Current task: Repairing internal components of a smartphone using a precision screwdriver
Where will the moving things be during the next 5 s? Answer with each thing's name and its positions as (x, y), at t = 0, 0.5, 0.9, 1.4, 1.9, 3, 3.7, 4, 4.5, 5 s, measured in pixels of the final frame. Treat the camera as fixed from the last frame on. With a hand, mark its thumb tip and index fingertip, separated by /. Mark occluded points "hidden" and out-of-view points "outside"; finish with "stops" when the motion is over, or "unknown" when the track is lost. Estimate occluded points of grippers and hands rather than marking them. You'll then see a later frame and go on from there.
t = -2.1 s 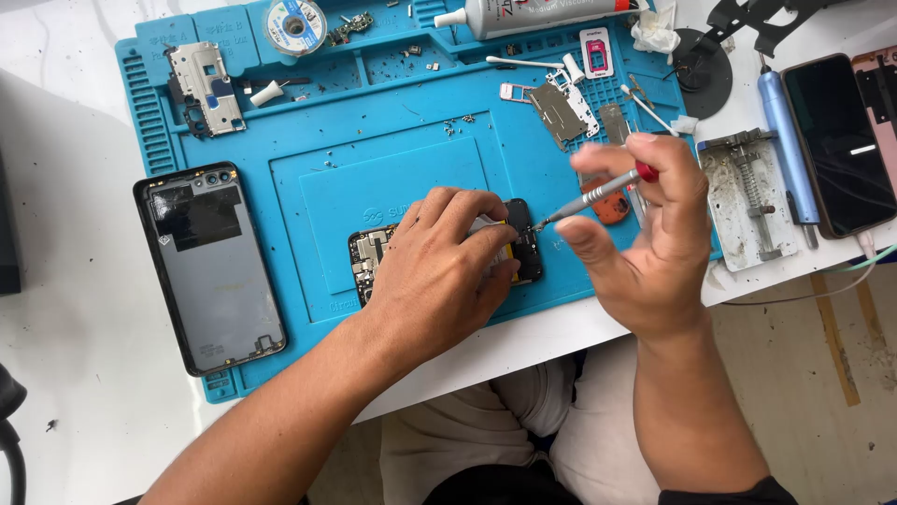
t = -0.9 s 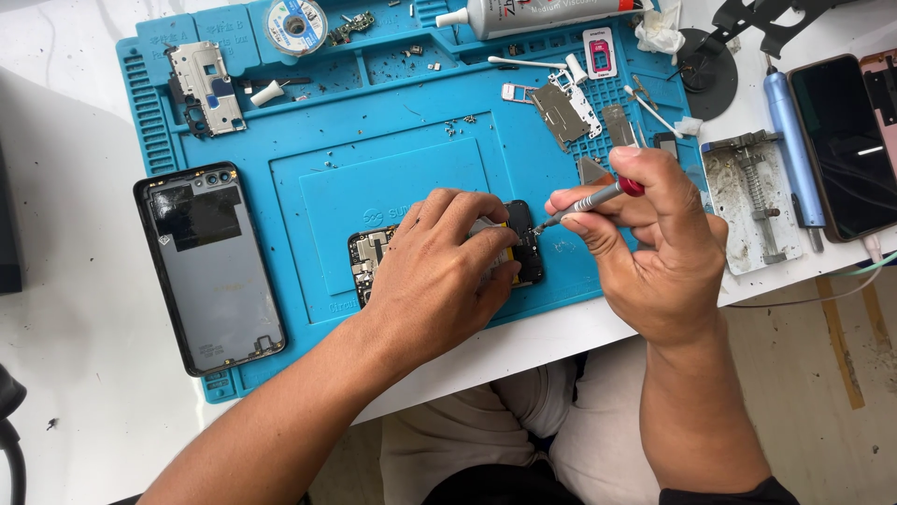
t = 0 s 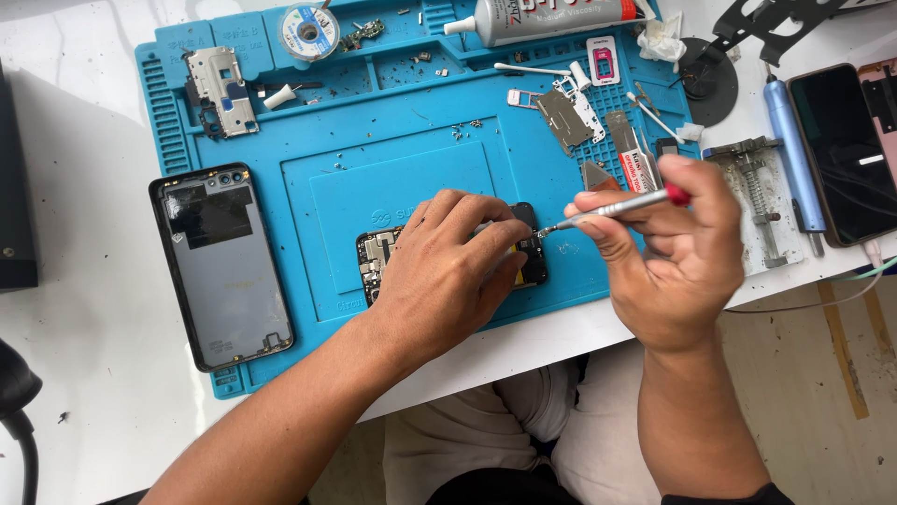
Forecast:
silver precision screwdriver with red cap: (617, 209) (621, 211) (623, 213) (642, 213) (636, 216) (604, 194) (572, 167) (574, 162) (576, 168) (571, 174)
left hand: (518, 255)/(524, 231) (525, 250)/(526, 240) (520, 250)/(524, 242) (499, 245)/(509, 248) (499, 243)/(510, 248) (504, 258)/(515, 205) (504, 262)/(513, 206) stops
right hand: (589, 220)/(662, 171) (590, 221)/(676, 159) (593, 223)/(682, 161) (613, 224)/(737, 167) (606, 228)/(723, 171) (586, 202)/(657, 159) (543, 178)/(592, 117) (559, 179)/(600, 104) (557, 182)/(599, 121) (556, 188)/(588, 134)

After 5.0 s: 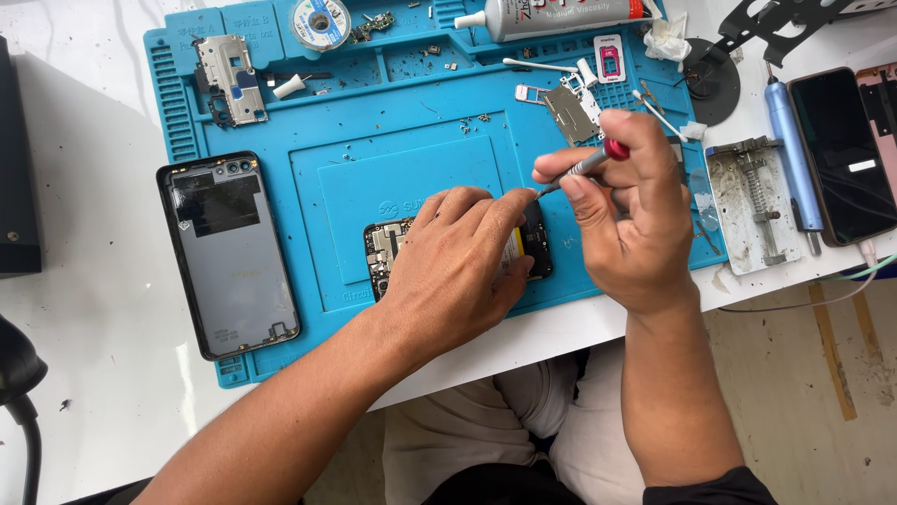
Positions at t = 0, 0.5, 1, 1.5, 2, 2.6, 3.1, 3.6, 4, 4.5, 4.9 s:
silver precision screwdriver with red cap: (586, 166) (588, 162) (592, 155) (595, 156) (598, 157) (617, 168) (609, 175) (608, 176) (608, 177) (632, 183) (631, 185)
left hand: (519, 258)/(527, 199) (520, 261)/(529, 199) (521, 261)/(530, 201) (522, 261)/(531, 198) (522, 259)/(531, 199) (516, 234)/(532, 206) (519, 221)/(521, 212) (514, 224)/(513, 222) (510, 224)/(507, 227) (500, 223)/(510, 231) (498, 226)/(511, 234)
right hand: (569, 180)/(605, 125) (574, 175)/(613, 112) (578, 173)/(621, 104) (580, 168)/(624, 107) (579, 172)/(627, 108) (592, 175)/(674, 112) (578, 183)/(656, 116) (581, 183)/(661, 112) (587, 182)/(666, 107) (616, 188)/(719, 124) (611, 191)/(717, 127)

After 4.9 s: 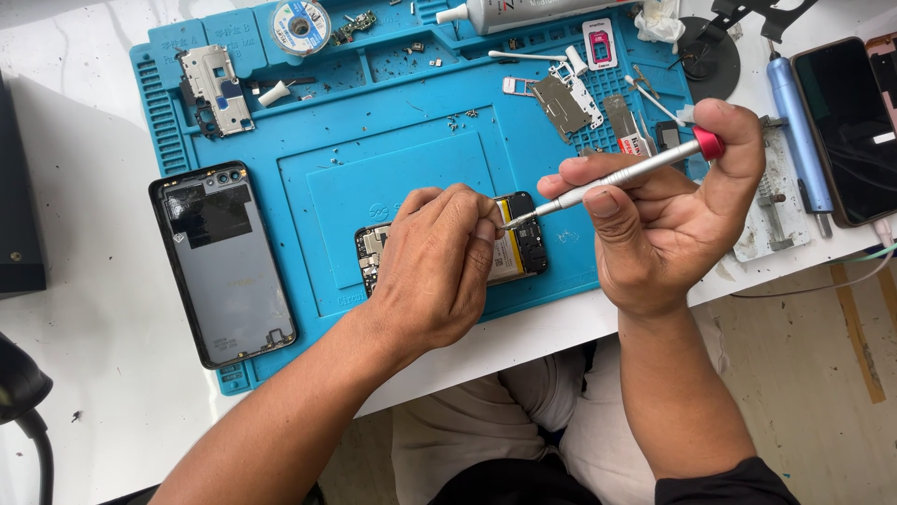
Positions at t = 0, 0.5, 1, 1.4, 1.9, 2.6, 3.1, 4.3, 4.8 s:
silver precision screwdriver with red cap: (614, 180) (612, 178) (585, 169) (579, 168) (564, 166) (565, 166) (571, 160) (574, 158) (566, 161)
left hand: (482, 227)/(497, 234) (488, 222)/(502, 221) (486, 244)/(507, 190) (484, 248)/(505, 189) (482, 249)/(506, 192) (479, 242)/(508, 192) (477, 243)/(508, 191) (493, 240)/(516, 192) (490, 242)/(514, 192)
right hand: (595, 186)/(700, 116) (595, 184)/(695, 118) (566, 174)/(624, 126) (562, 172)/(615, 124) (552, 187)/(591, 123) (538, 196)/(580, 130) (538, 173)/(582, 116) (532, 184)/(583, 111) (538, 181)/(574, 114)

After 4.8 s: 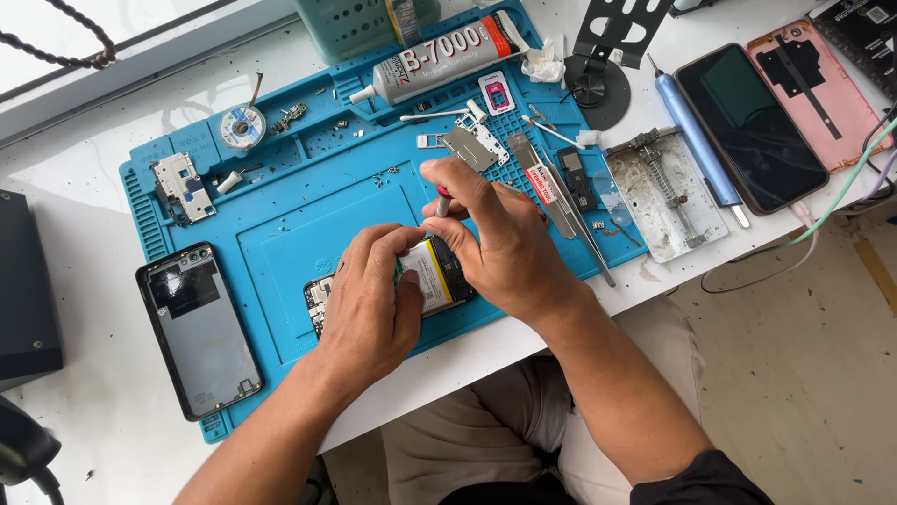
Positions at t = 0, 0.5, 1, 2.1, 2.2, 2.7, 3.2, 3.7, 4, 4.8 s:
silver precision screwdriver with red cap: (443, 205) (441, 217) (442, 213) (429, 209) (436, 206) (432, 208) (424, 214) (426, 213) (434, 201) (435, 208)

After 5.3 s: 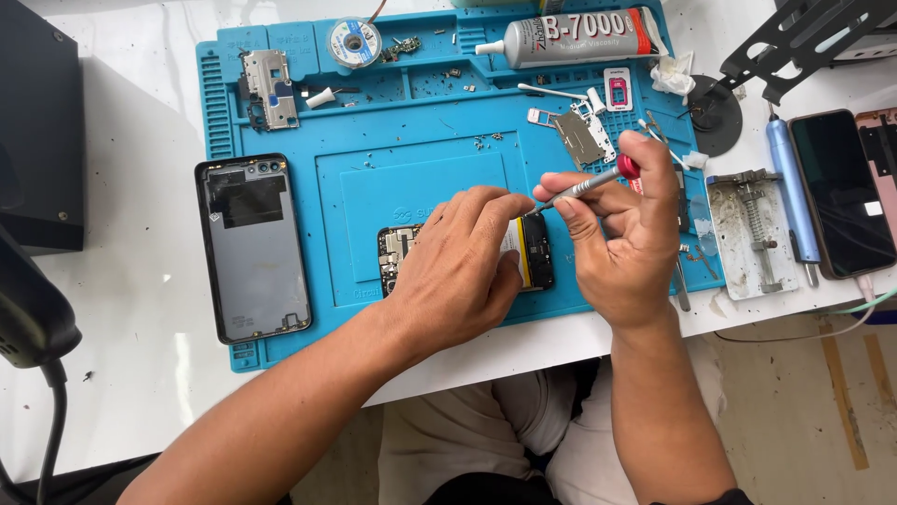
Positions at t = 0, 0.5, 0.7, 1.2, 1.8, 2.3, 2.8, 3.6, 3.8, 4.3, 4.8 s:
silver precision screwdriver with red cap: (583, 187) (608, 190) (610, 192) (619, 192) (638, 191) (631, 200) (628, 201) (629, 236) (617, 247) (594, 253) (594, 248)
left hand: (501, 261)/(527, 209) (515, 234)/(525, 210) (516, 231)/(524, 218) (509, 228)/(510, 224) (509, 224)/(509, 229) (506, 224)/(514, 233) (509, 227)/(512, 238) (524, 235)/(537, 219) (518, 232)/(527, 207) (518, 232)/(526, 205) (522, 291)/(532, 267)
right hand: (560, 201)/(622, 141) (586, 207)/(672, 141) (585, 211)/(668, 143) (600, 206)/(692, 137) (623, 188)/(724, 141) (612, 200)/(715, 152) (598, 204)/(708, 156) (600, 238)/(689, 176) (587, 252)/(654, 194) (565, 268)/(613, 213) (579, 264)/(615, 208)

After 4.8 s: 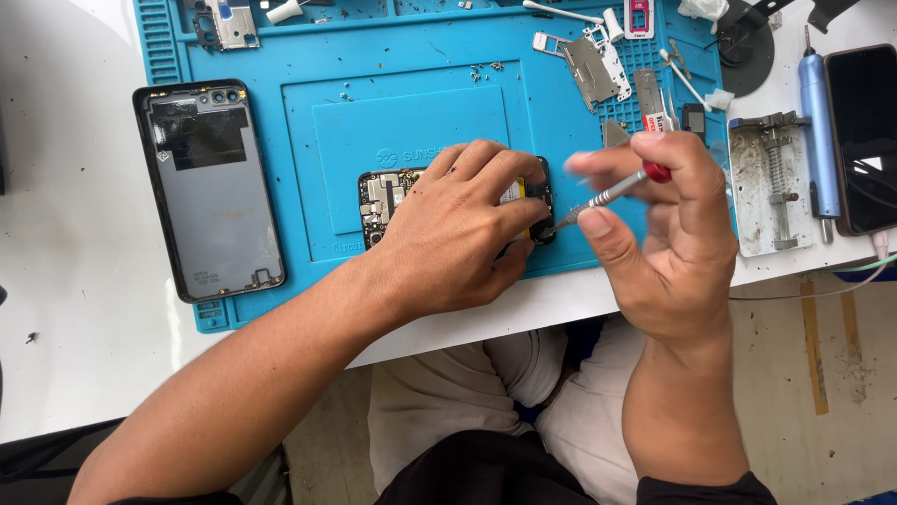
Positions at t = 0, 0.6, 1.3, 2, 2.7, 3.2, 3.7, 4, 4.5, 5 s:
silver precision screwdriver with red cap: (610, 195) (604, 202) (614, 194) (610, 198) (613, 202) (662, 200) (659, 168) (630, 151) (603, 148) (592, 120)
left hand: (522, 245)/(533, 218) (520, 248)/(534, 210) (518, 247)/(535, 166) (519, 251)/(538, 155) (538, 246)/(547, 192) (551, 216)/(546, 205) (513, 171)/(532, 146) (502, 184)/(527, 141) stops
right hand: (590, 213)/(640, 146) (574, 226)/(622, 163) (565, 216)/(651, 145) (593, 210)/(641, 146) (576, 214)/(645, 155) (636, 201)/(735, 164) (648, 160)/(743, 149) (612, 144)/(685, 125) (587, 153)/(634, 99) (557, 120)/(611, 54)

